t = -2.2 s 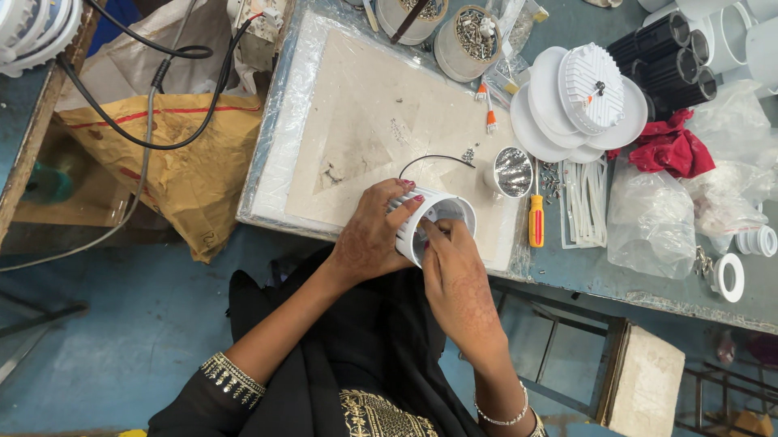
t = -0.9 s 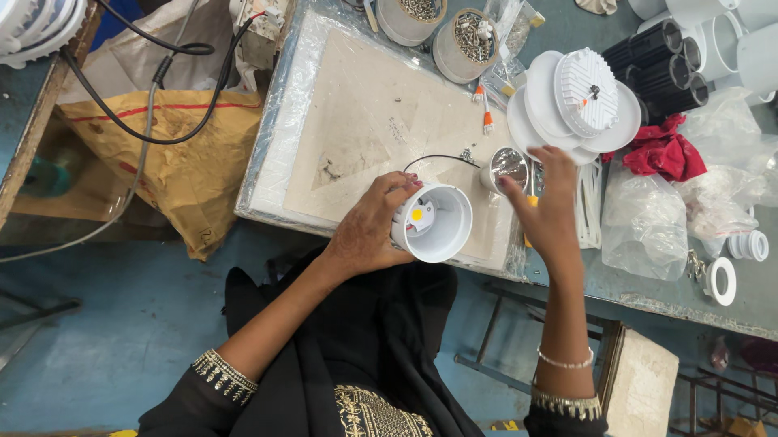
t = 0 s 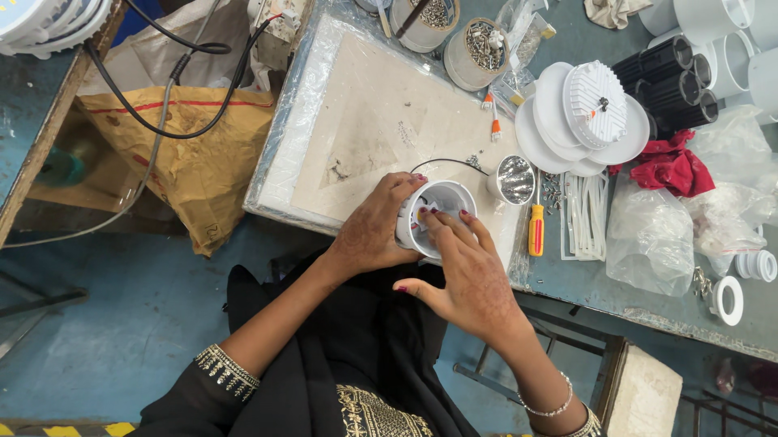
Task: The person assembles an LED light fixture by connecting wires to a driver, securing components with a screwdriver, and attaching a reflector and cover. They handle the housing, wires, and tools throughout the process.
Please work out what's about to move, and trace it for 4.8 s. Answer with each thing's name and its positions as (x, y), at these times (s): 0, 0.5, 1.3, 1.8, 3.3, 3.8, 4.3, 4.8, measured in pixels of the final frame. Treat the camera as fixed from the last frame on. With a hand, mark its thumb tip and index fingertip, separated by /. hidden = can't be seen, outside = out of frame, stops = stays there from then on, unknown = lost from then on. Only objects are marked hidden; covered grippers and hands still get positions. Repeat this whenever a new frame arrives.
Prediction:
shiny silver reflector cup: (514, 181) (514, 181) (503, 181) (486, 215) (439, 222) stops
right hand: (393, 290)/(428, 215) (491, 233)/(498, 226) (500, 186)/(511, 156) (465, 251)/(502, 176) (433, 260)/(440, 193) (440, 258)/(443, 186) (442, 261)/(452, 187) (439, 244)/(449, 190)

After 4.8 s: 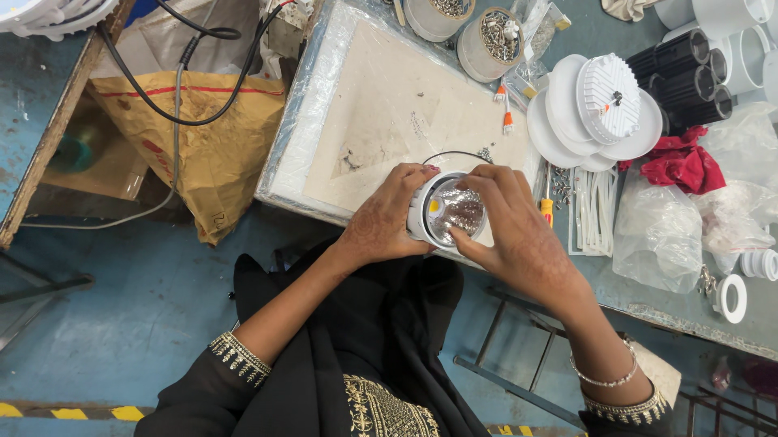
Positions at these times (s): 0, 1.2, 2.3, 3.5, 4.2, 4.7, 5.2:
white ribbed LED light housing: (444, 210) (442, 205) (429, 200) (424, 181) (447, 187) (444, 195) (436, 197)
shiny silver reflector cup: (455, 210) (452, 205) (439, 200) (433, 182) (457, 186) (456, 195) (453, 197)
white plastic trim ring: (732, 299) (732, 299) (732, 299) hidden hidden (616, 234) (527, 148)
left hand: (432, 246)/(432, 169) (436, 244)/(431, 164) (430, 243)/(418, 162) (427, 226)/(412, 140) (455, 234)/(432, 145) (440, 238)/(428, 148) outside
right hand: (452, 236)/(463, 182) (454, 239)/(459, 173) (538, 292)/(530, 303) unknown

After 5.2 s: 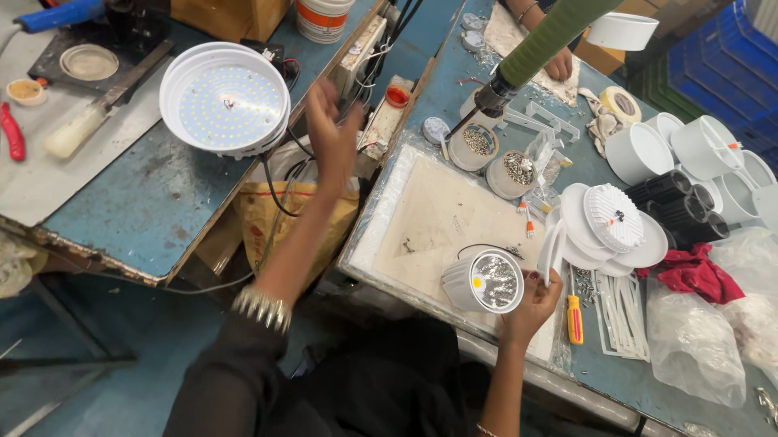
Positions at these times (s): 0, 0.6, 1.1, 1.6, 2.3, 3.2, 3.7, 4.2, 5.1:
white ribbed LED light housing: (479, 282) (479, 282) (479, 282) (479, 282) (479, 282) (479, 282) (485, 289) (482, 290) (464, 289)
white plastic trim ring: (553, 251) (549, 243) (553, 248) (556, 254) (560, 264) (531, 283) (529, 287) (513, 286) (497, 264)
white tub with orange label: (323, 17) outside outside (350, 17) (71, 187) (150, 223) stops
left hand: (361, 105)/(327, 78) (366, 3)/outside outside (390, 17)/outside (141, 225)/(42, 198) (452, 317)/(456, 231) (472, 327)/(479, 253) (474, 327)/(476, 240) (478, 294)/(453, 251)
right hand: (532, 275)/(540, 267) (533, 280)/(537, 273) (535, 281)/(538, 275) (536, 280)/(543, 272) (532, 286)/(542, 278) (497, 321)/(505, 300) (481, 319)/(490, 298) (480, 327)/(481, 302) (484, 297)/(503, 262)

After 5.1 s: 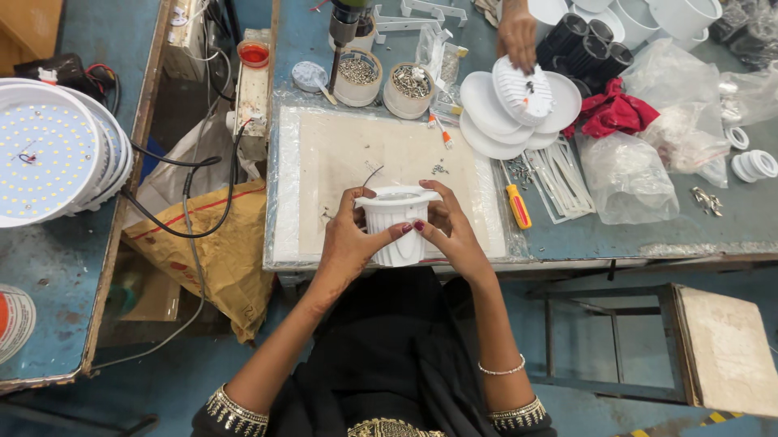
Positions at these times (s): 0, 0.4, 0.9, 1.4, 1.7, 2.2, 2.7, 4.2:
white ribbed LED light housing: (396, 227) (395, 219) (391, 219) (387, 220) (387, 220) (389, 215) (391, 213) (465, 247)
white plastic trim ring: (396, 197) (402, 185) (384, 193) (376, 195) (375, 194) (377, 191) (381, 190) (466, 208)
left hand: (408, 227)/(373, 194) (398, 224)/(404, 175) (390, 204)/(390, 184) (380, 196)/(380, 195) (377, 199)/(377, 197) (381, 198)/(382, 195) (383, 202)/(393, 192) (473, 302)/(435, 199)
right hand: (416, 226)/(424, 183) (414, 214)/(420, 179) (374, 247)/(417, 192) (372, 249)/(410, 194) (373, 251)/(408, 198) (376, 252)/(409, 197) (372, 250)/(423, 180) (508, 236)/(447, 216)

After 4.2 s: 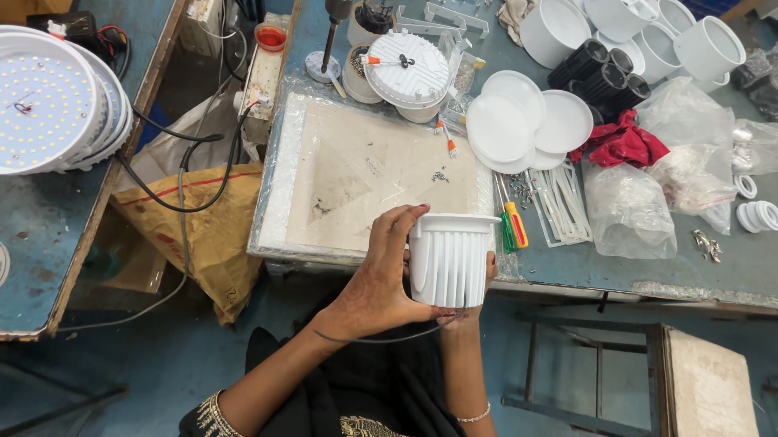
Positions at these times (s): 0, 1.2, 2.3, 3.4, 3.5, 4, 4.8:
white ribbed LED light housing: (451, 259) (409, 336) (406, 228) (409, 229) (408, 229) (404, 228) (353, 221)
white plastic trim ring: (457, 220) (416, 290) (410, 196) (417, 199) (417, 199) (408, 197) (348, 199)
left hand: (450, 316)/(424, 206) (388, 368)/(383, 253) (394, 272)/(379, 179) (397, 266)/(415, 190) (397, 267)/(412, 191) (387, 266)/(398, 186) (343, 215)/(343, 152)
right hand: (497, 254)/(438, 225) (402, 401)/(477, 297) (404, 267)/(437, 192) (406, 274)/(430, 191) (407, 275)/(428, 191) (403, 274)/(424, 183) (708, 228)/(721, 220)

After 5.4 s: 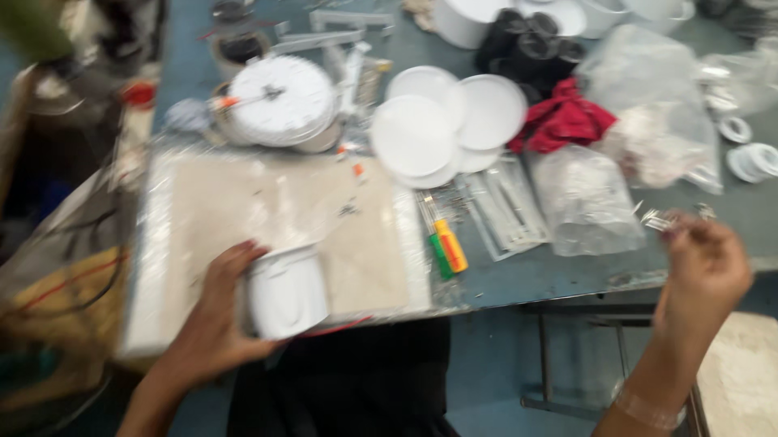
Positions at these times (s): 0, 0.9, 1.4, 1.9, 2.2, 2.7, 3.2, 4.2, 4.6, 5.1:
white ribbed LED light housing: (288, 290) (272, 299) (272, 296) (274, 297) (274, 297) (269, 299) (261, 301) (269, 301) stops
metal spring clip: (658, 221) (272, 260) (285, 257) (282, 264) (275, 259) (274, 257) (267, 264) (276, 267) (271, 268) (275, 263)
left hand: (277, 342)/(258, 250) (288, 330)/(253, 253) (295, 335)/(259, 251) (293, 333)/(256, 250) (293, 329)/(256, 253) (285, 335)/(254, 255) (253, 255)/(262, 265) (259, 246)/(275, 251) (257, 245)/(273, 249) (258, 245)/(269, 255)
right hand: (671, 237)/(678, 231) (272, 283)/(278, 283) (292, 277)/(297, 255) (300, 277)/(305, 265) (286, 276)/(288, 275) (284, 273)/(288, 274) (277, 277)/(282, 280) (292, 274)/(294, 269) (282, 278)/(287, 266) (277, 281)/(287, 268)

